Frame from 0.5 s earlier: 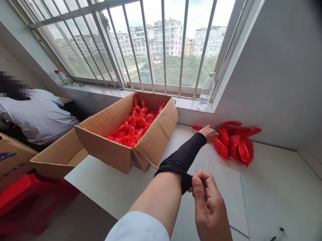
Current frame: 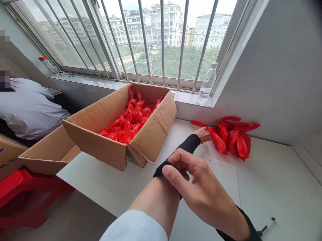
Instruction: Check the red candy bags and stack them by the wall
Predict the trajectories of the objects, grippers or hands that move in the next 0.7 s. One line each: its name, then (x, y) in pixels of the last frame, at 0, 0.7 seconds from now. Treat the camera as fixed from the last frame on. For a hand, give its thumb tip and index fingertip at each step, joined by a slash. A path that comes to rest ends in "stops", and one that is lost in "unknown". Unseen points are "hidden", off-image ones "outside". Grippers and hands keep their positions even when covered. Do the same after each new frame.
left hand: (209, 143)/(208, 139) (210, 128)/(207, 125)
right hand: (172, 165)/(176, 175) (196, 156)/(195, 167)

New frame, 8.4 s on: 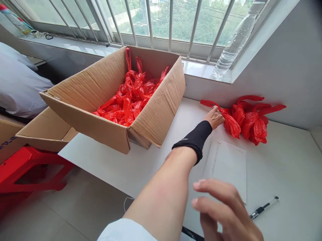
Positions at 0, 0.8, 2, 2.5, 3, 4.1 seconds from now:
left hand: (221, 122)/(218, 120) outside outside/(314, 184) (270, 173)/(255, 181) outside/(309, 194) (211, 151)/(222, 150)
right hand: (222, 188)/(211, 190) (285, 105)/(274, 103) (262, 103)/(253, 102) (254, 97)/(247, 97) (242, 97)/(241, 99) (228, 118)/(230, 113)

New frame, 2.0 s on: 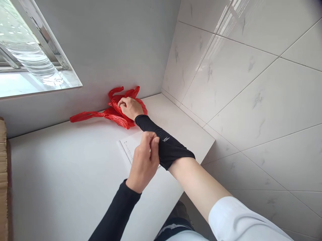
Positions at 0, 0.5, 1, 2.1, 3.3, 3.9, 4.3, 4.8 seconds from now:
red plastic candy bag: (115, 118) (115, 118) (115, 118) (115, 118) (119, 193) (100, 235) (122, 222) (115, 227)
left hand: (160, 139)/(159, 145) (150, 156)/(151, 168) (163, 146)/(159, 157) (118, 177)/(126, 165) (111, 204)/(87, 196) outside/(74, 240) (101, 237)/outside outside/(90, 234)
right hand: (123, 105)/(119, 107) (113, 105)/(108, 107) (103, 110)/(106, 110) (114, 130)/(112, 126) (132, 181)/(131, 182) (131, 204)/(128, 208) (140, 198)/(140, 194) (133, 197)/(138, 199)

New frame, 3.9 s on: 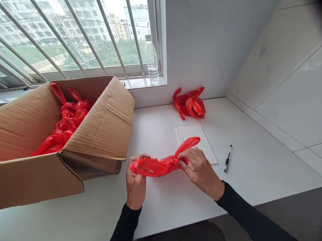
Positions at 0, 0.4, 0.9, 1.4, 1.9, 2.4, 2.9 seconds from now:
red plastic candy bag: (160, 165) (171, 170) (168, 168) (170, 166) (171, 167) (163, 150) (180, 148)
left hand: (152, 163)/(150, 158) (162, 165)/(162, 171) (155, 163)/(156, 162) (154, 165)/(154, 167) (153, 165)/(154, 167) unknown
right hand: (181, 162)/(179, 162) (187, 164)/(187, 162) (184, 157)/(187, 162) (191, 152)/(191, 155) (194, 152)/(198, 157) (201, 123)/(202, 126) (212, 130)/(216, 127)

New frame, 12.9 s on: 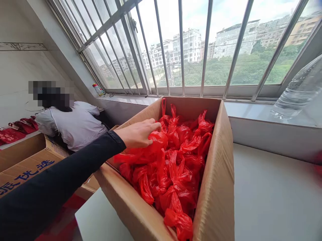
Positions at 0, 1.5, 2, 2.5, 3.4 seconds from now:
red plastic candy bag: (148, 147) (220, 194) stops
left hand: (151, 141)/(158, 135) outside outside unknown

